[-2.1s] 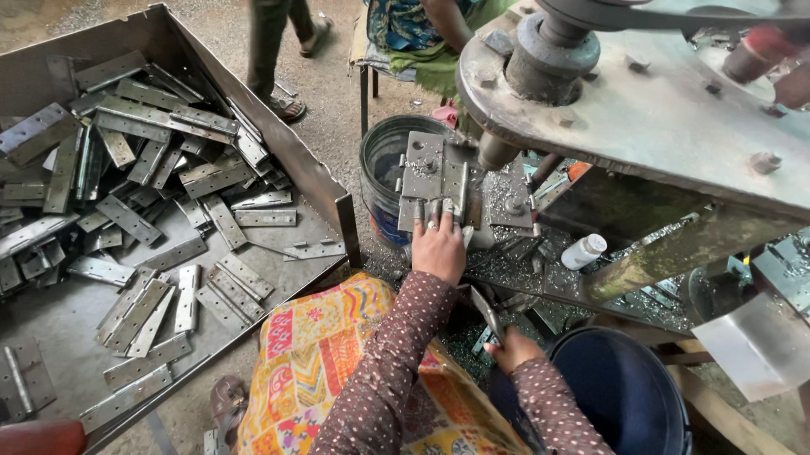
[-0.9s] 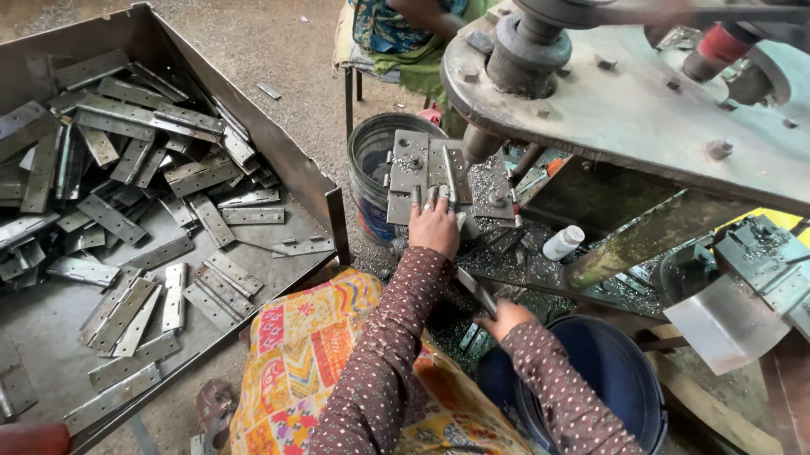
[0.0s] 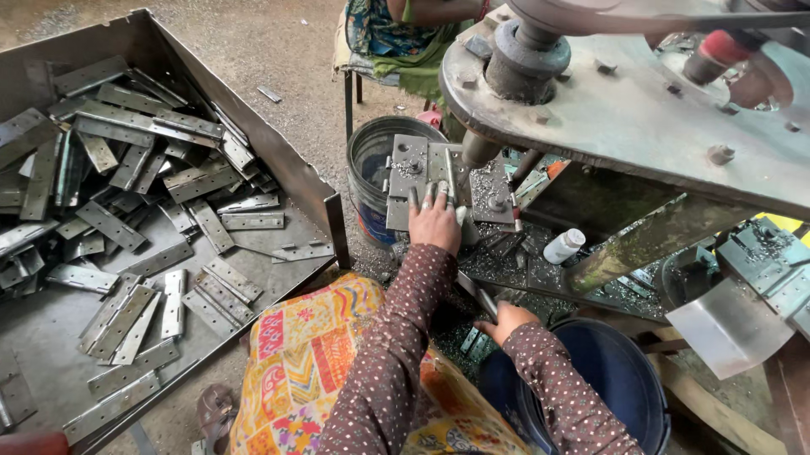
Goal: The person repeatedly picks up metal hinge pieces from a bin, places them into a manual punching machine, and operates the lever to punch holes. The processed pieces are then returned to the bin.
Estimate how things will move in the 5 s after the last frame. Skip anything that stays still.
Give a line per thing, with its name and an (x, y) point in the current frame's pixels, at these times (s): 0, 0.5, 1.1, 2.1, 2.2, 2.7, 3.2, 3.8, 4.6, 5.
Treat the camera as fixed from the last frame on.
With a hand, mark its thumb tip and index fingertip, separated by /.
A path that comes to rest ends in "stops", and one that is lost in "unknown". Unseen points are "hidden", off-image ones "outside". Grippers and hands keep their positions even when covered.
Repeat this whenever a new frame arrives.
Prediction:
steel hinge: (448, 174) (451, 176) (451, 171) (451, 167) (451, 172) (451, 158) (454, 151) (476, 233) (433, 201) (453, 199)
metal lever handle: (480, 296) (483, 297) (481, 290) (477, 306) (481, 301) (479, 301) (477, 308) (506, 302) (496, 303) (489, 298)
left hand: (451, 215)/(448, 212) (452, 221)/(448, 219) (450, 212)/(447, 210) (450, 212)/(448, 211) (451, 217)/(447, 219) (448, 198)/(447, 198) (447, 193)/(444, 196) (470, 268)/(470, 256) (442, 230)/(423, 224) (462, 245)/(451, 229)
right hand: (477, 325)/(504, 318) (478, 325)/(504, 319) (478, 323)/(504, 316) (475, 331)/(492, 328) (478, 324)/(498, 318) (475, 329)/(497, 324) (474, 333)/(491, 326) (524, 280)/(534, 276) (515, 290)/(524, 285) (499, 293)/(515, 287)

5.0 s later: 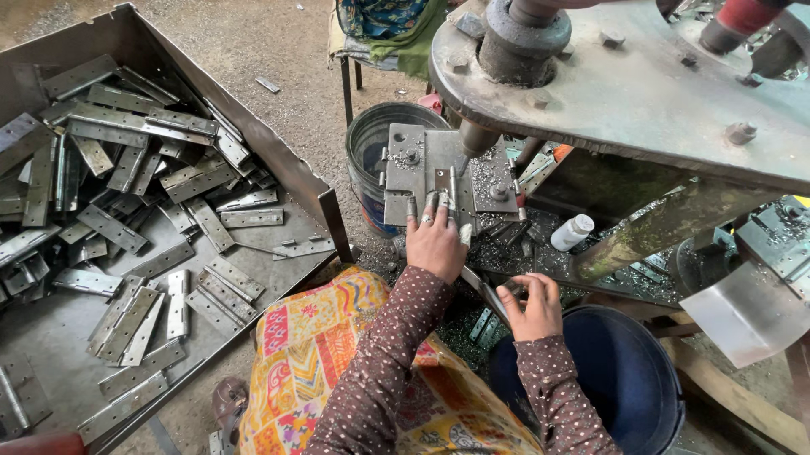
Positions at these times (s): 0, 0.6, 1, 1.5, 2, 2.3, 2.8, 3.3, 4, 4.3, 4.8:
steel hinge: (449, 196) (451, 187) (440, 181) (449, 179) (450, 166) (444, 176) (447, 154) (450, 155) (446, 147) stops
metal lever handle: (490, 296) (487, 288) (478, 301) (477, 307) (478, 309) (474, 311) (482, 303) (478, 313) (484, 281) (489, 279) (478, 278)
left hand: (460, 243)/(448, 227) (446, 224)/(444, 216) (441, 220)/(436, 212) (441, 223)/(437, 218) (452, 203)/(448, 200) (445, 224)/(441, 219) (444, 200)/(440, 199) (446, 203)/(440, 201) (148, 326)/(125, 312) (101, 322)/(102, 310) (105, 327)/(104, 325)
right hand: (499, 291)/(516, 284) (481, 322)/(505, 309) (474, 332)/(493, 325) (474, 333)/(492, 327) (477, 331)/(498, 319) (473, 339)/(492, 331) (475, 332)/(500, 328) (471, 329)/(493, 315) (476, 307)/(494, 302) (475, 304)/(493, 298) (468, 301)/(489, 300)

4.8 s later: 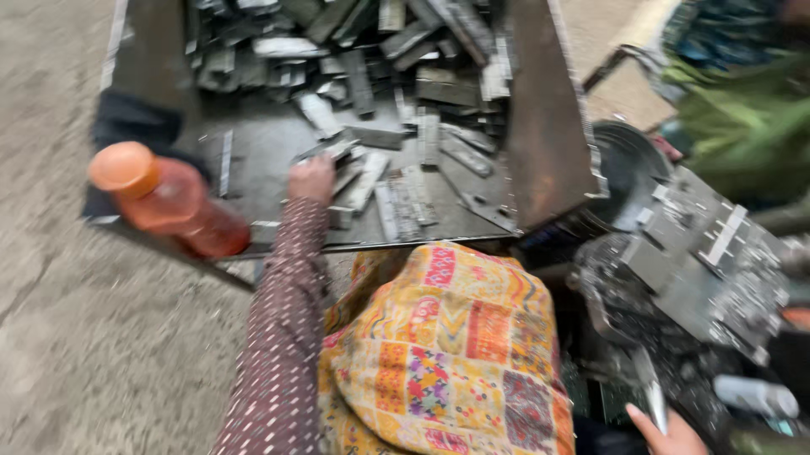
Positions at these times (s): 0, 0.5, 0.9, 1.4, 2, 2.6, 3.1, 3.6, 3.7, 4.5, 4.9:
steel hinge: (329, 154) (529, 223) (690, 328) (705, 304) (708, 302) (717, 285) (731, 269) (738, 260) (740, 253) (717, 349) (693, 305)
metal lever handle: (649, 385) (646, 405) (641, 403) (607, 403) (624, 405) (607, 410) (630, 403) (645, 399) (624, 403) (686, 435) (666, 419)
left hand: (324, 165)/(324, 162) (541, 247)/(537, 208) (713, 373)/(686, 339) (697, 341)/(703, 315) (707, 333)/(697, 315) (707, 318)/(705, 303) (717, 317)/(703, 308) (720, 305)/(711, 296) (720, 295)/(712, 290) (725, 401)/(737, 386) (774, 352)/(774, 344)
right hand: (620, 395)/(640, 412) (629, 422)/(647, 439) (616, 423)/(647, 436) (595, 423)/(621, 429) (602, 427)/(627, 440) (594, 424)/(612, 435) (612, 427)/(637, 437) (619, 424)/(648, 440) (609, 423)/(630, 435) (724, 444)/(746, 451) (692, 436)/(724, 444)

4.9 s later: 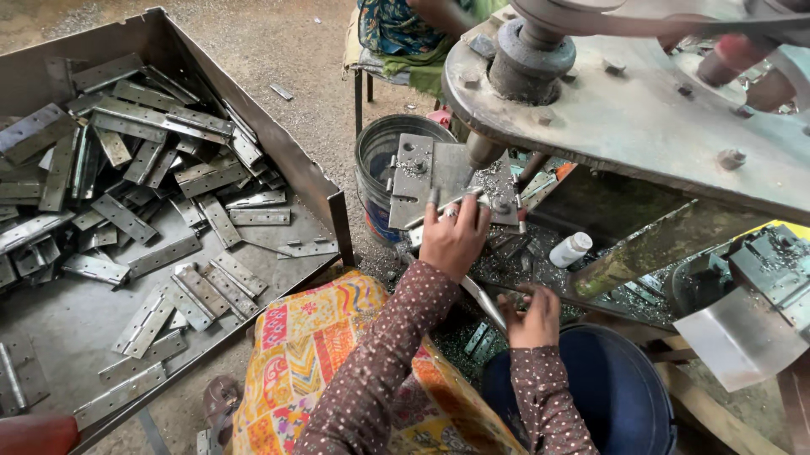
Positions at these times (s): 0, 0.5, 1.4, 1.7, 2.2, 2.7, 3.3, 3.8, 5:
steel hinge: (443, 215) (456, 212) (456, 192) (454, 193) (457, 173) (457, 162) (454, 155) stops
steel hinge: (195, 296) (195, 296) (195, 296) (195, 296) (195, 296) (195, 296) (195, 296) (212, 266) (455, 219)
metal lever handle: (485, 302) (483, 298) (476, 319) (479, 312) (477, 313) (477, 316) (493, 288) (497, 286) (484, 304)
left hand: (478, 214)/(474, 209) (458, 238)/(447, 227) (448, 219)/(445, 213) (449, 227)/(444, 222) (452, 226)/(449, 223) (450, 204)/(448, 202) (230, 277)/(214, 275) (227, 276)/(202, 260) (469, 250)/(451, 235)
right hand: (502, 301)/(525, 290) (494, 307)/(509, 297) (474, 337)/(500, 316) (477, 340)/(497, 327) (469, 348)/(490, 333) (475, 334)/(495, 324) (489, 311)/(512, 303) (492, 311)/(513, 307) (479, 327)/(504, 316)

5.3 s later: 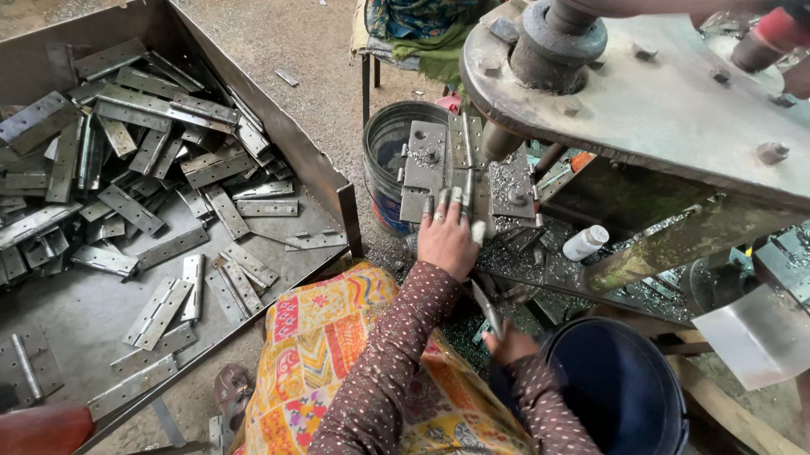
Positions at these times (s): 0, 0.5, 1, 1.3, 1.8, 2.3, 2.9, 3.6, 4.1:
steel hinge: (467, 197) (465, 183) (467, 186) (466, 170) (465, 159) (463, 157) (465, 164) (487, 206) (462, 213)
metal lever handle: (487, 308) (496, 291) (493, 304) (486, 310) (494, 301) (494, 292) (495, 290) (502, 297) (496, 296)
left hand: (472, 227)/(459, 215) (462, 216)/(458, 203) (462, 220)/(458, 212) (466, 206)/(459, 201) (461, 195)/(459, 193) (457, 193)/(455, 190) (470, 207)/(461, 206) (492, 224)/(491, 218) (457, 237)/(454, 213)
right hand: (486, 333)/(506, 331) (496, 322)/(518, 316) (490, 331)/(515, 325) (482, 334)/(504, 326) (492, 327)/(515, 324) (489, 322)/(515, 318) (502, 308)/(518, 312) (515, 293)/(525, 296) (510, 296)/(521, 298)

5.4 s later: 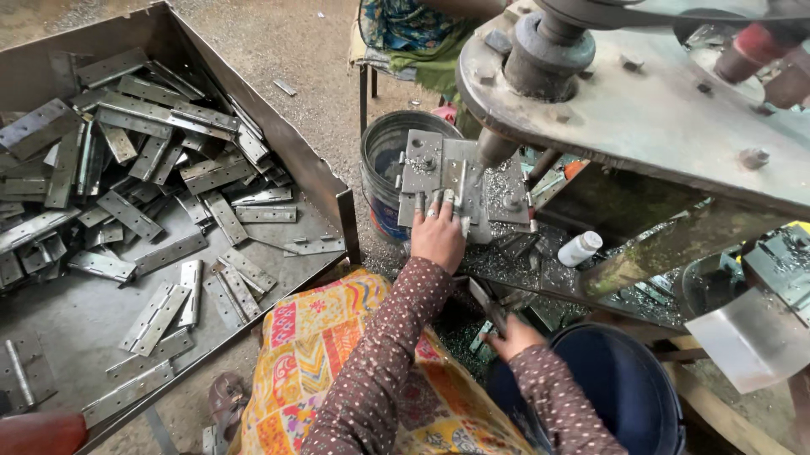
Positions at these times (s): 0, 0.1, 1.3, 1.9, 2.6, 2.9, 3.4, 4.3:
steel hinge: (462, 188) (464, 172) (461, 150) stops
steel hinge: (154, 318) (154, 318) (154, 318) (144, 308) (285, 228) (421, 200) (465, 202) (461, 195)
metal lever handle: (487, 306) (492, 289) (496, 299) (505, 285) (490, 294) (491, 293) (487, 305) (485, 306)
left hand: (457, 222)/(453, 214) (461, 212)/(456, 209) (423, 226)/(421, 207) (146, 315)/(148, 312) (276, 241)/(270, 222) (441, 230)/(426, 215) (465, 237)/(458, 222) (458, 234)/(453, 224)
right hand: (482, 328)/(505, 322) (488, 322)/(513, 313) (491, 315)/(516, 312) (502, 313)/(523, 310) (487, 318)/(508, 315) (485, 320)/(512, 315) (487, 331)/(510, 325) (481, 331)/(502, 325)

